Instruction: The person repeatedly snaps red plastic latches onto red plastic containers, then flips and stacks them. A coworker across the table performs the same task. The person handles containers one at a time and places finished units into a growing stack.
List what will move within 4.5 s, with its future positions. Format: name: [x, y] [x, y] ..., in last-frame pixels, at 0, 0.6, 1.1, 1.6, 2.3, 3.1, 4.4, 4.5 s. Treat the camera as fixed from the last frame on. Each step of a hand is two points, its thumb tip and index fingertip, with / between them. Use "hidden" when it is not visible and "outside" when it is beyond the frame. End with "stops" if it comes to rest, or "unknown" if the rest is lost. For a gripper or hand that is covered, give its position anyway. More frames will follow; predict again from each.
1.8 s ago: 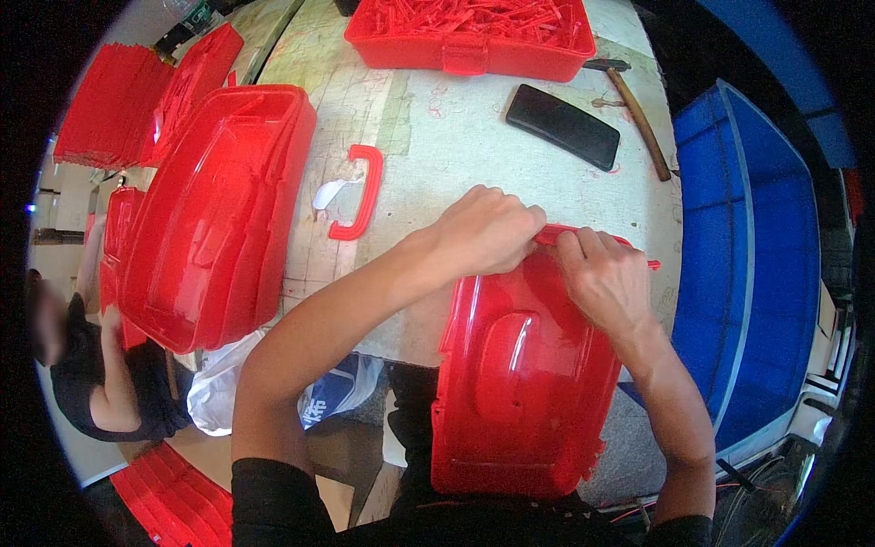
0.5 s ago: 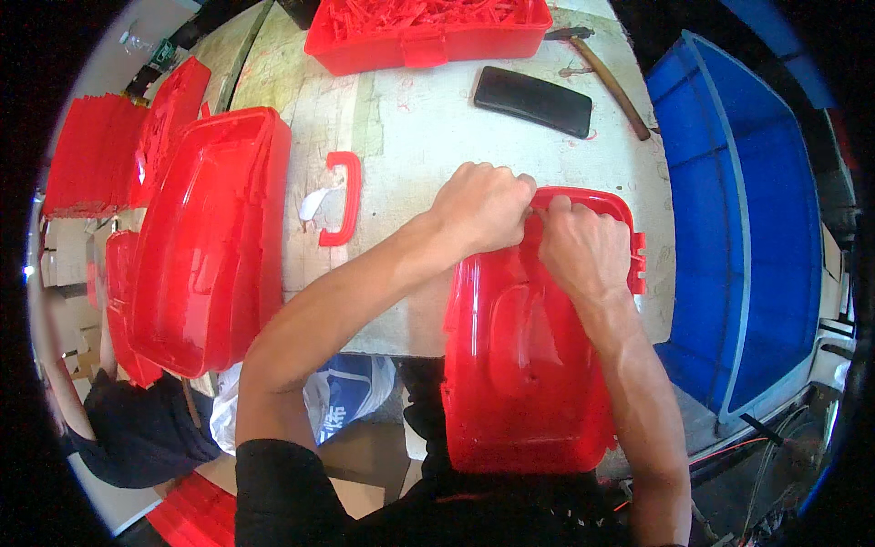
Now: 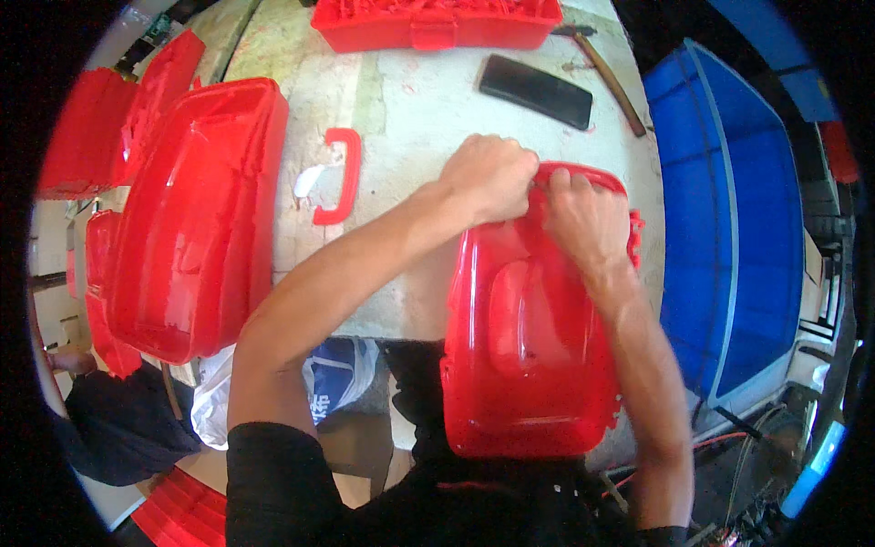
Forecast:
left hand: [518, 187]/[514, 177] [512, 173]/[505, 163] [504, 175]/[499, 167] [512, 184]/[498, 169] [514, 195]/[500, 174] [520, 187]/[506, 176] [512, 177]/[503, 166] [515, 176]/[505, 165]
right hand: [562, 193]/[563, 195] [550, 178]/[554, 174] [542, 188]/[549, 184] [539, 182]/[543, 188] [544, 190]/[543, 202] [547, 185]/[551, 194] [546, 179]/[553, 188] [545, 177]/[553, 184]

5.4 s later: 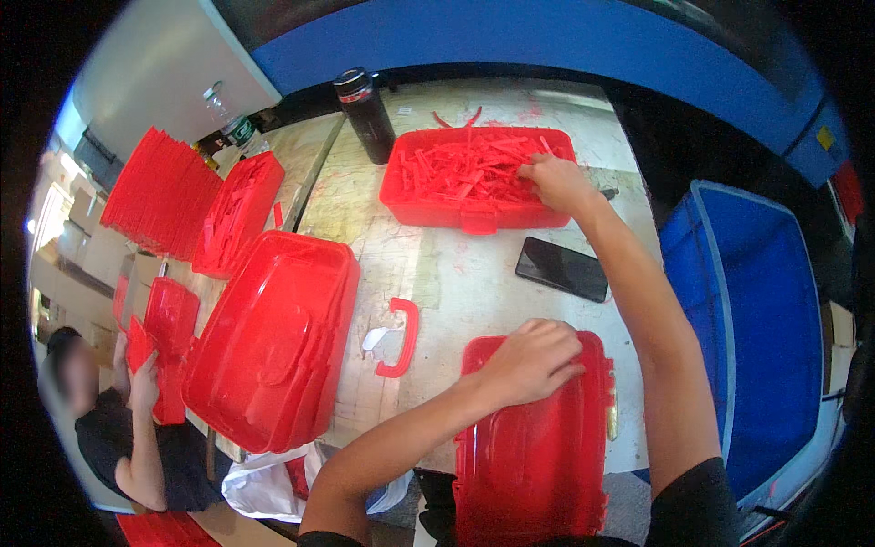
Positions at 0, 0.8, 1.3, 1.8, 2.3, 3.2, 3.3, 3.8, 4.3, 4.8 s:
red plastic toolbox lid: [533, 440] [502, 437] [530, 405] [520, 422] [509, 452] [509, 479] [508, 480] [507, 474] [505, 469] [514, 465]
red plastic latch strip: hidden [556, 150] [615, 285] [680, 421] [675, 397] [571, 393] [571, 390] [563, 385] [559, 381] [570, 356]
left hand: [571, 371]/[572, 352] [540, 397]/[572, 374] [515, 358]/[500, 348] [480, 384]/[489, 360] [471, 417]/[455, 382] [503, 389]/[498, 372] [507, 390]/[497, 371] [506, 381]/[495, 368] [504, 373]/[494, 364] [507, 367]/[499, 358]
right hand: [539, 184]/[522, 178] [573, 140]/[570, 137] [688, 241]/[675, 229] [702, 392]/[684, 379] [687, 400]/[674, 385] [546, 388]/[555, 393] [545, 388]/[554, 391] [538, 383]/[545, 388] [533, 374]/[541, 381] [540, 360]/[545, 362]

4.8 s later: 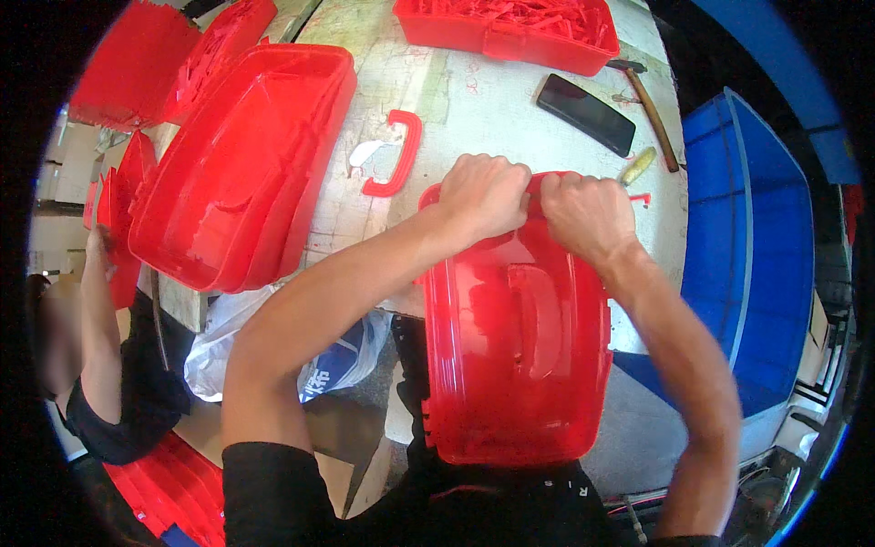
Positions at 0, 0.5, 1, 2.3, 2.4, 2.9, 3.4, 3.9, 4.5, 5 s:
red plastic latch strip: [593, 198] [603, 190] [603, 198] [603, 212] [609, 197] [603, 214] [599, 211] [598, 217] [594, 214] [598, 208]
left hand: [519, 199]/[510, 188] [530, 197]/[522, 186] [531, 193]/[523, 185] [539, 195]/[531, 187] [534, 193]/[529, 183] [540, 195]/[529, 180] [534, 190]/[526, 175] [532, 196]/[525, 175] [531, 192]/[524, 176] [530, 186]/[521, 176]
right hand: [558, 196]/[563, 200] [565, 192]/[566, 199] [564, 196]/[568, 205] [577, 212]/[575, 215] [572, 198]/[573, 202] [572, 201]/[576, 206] [569, 206]/[573, 208] [556, 200]/[570, 212] [563, 203]/[567, 206] [565, 200]/[570, 203]

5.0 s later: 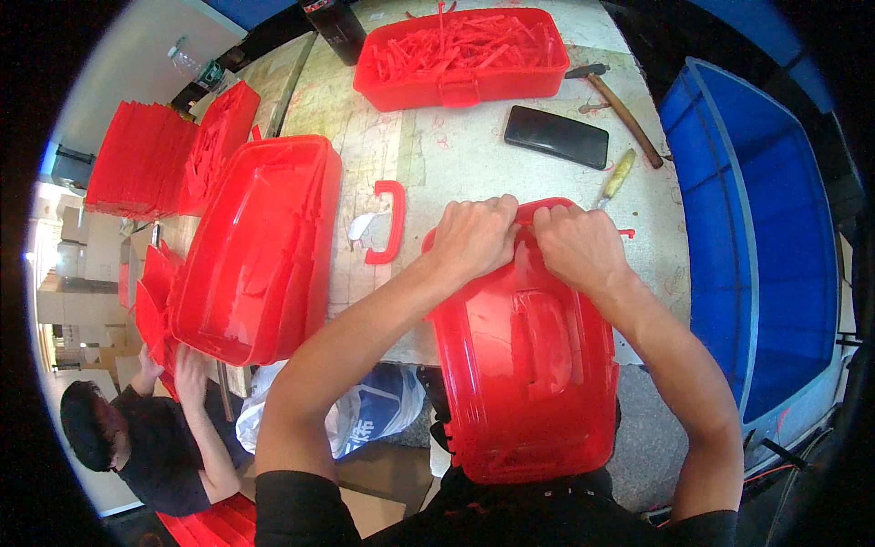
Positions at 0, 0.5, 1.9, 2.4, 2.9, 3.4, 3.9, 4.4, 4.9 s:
red plastic toolbox lid: [525, 342] [527, 345] [527, 335] [522, 337] [534, 330] [545, 323] [514, 346] [501, 306] [511, 347]
yellow-handled trimming knife: [618, 175] [618, 175] [618, 175] [618, 175] [618, 175] [618, 175] [618, 175] [679, 251] [649, 315]
left hand: [512, 226]/[501, 219] [515, 226]/[504, 217] [510, 224]/[507, 210] [515, 225]/[508, 209] [479, 211]/[482, 196] [475, 228]/[468, 179] [478, 234]/[495, 204] [437, 293]/[428, 267] [580, 267]/[587, 245]
right hand: [548, 231]/[554, 233] [551, 227]/[555, 227] [545, 221]/[548, 218] [562, 231]/[563, 222] [515, 223]/[518, 205] [633, 252]/[627, 241] [651, 259]/[641, 243] [669, 245]/[660, 246] [644, 301]/[635, 320]

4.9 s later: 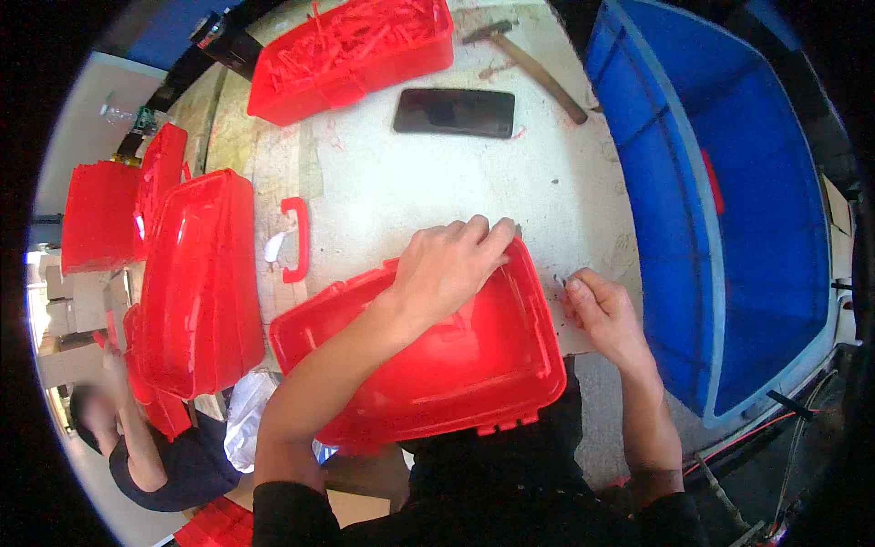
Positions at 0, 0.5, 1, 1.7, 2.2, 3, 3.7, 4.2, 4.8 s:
yellow-handled trimming knife: [580, 301] [560, 311] [571, 371] [559, 295] [567, 307] [585, 350] [582, 342] [587, 401] [591, 410]
left hand: [491, 254]/[496, 229] [485, 258]/[500, 233] [484, 253]/[505, 230] [495, 247]/[497, 229] [505, 244]/[508, 223] [504, 244]/[506, 222] [507, 245]/[513, 222] [507, 245]/[513, 221] [493, 245]/[503, 226]
right hand: [575, 284]/[569, 304] [552, 298]/[550, 312] [566, 363]/[563, 369] [561, 292]/[573, 299] [573, 306]/[583, 314] [587, 348]/[595, 360] [588, 341]/[596, 349] [590, 390]/[598, 394] [594, 403]/[595, 396]

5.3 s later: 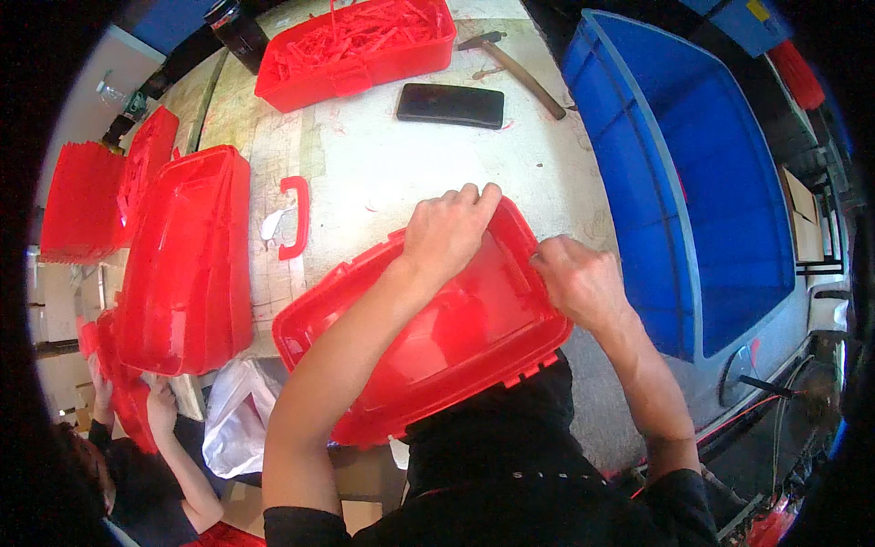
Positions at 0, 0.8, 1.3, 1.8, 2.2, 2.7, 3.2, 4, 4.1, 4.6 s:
red plastic toolbox lid: [427, 321] [442, 316] [440, 308] [443, 308] [437, 307] [434, 333] [426, 344] [434, 337] stops
yellow-handled trimming knife: [550, 264] [582, 340] [563, 303] [559, 333] [553, 400] [579, 292] [589, 279] [603, 324] [597, 304] [610, 346]
left hand: [480, 211]/[480, 197] [468, 274]/[460, 216] [519, 250]/[502, 216] [518, 245]/[489, 230] [515, 242]/[489, 224] [504, 239]/[473, 231] [507, 233]/[488, 215] stops
right hand: [547, 256]/[550, 248] [581, 330]/[568, 342] [557, 291]/[549, 320] [553, 326]/[547, 353] [544, 395]/[544, 409] [574, 290]/[583, 298] [583, 275]/[594, 290] [600, 326]/[606, 335] [594, 306]/[603, 315] [605, 340]/[615, 348]

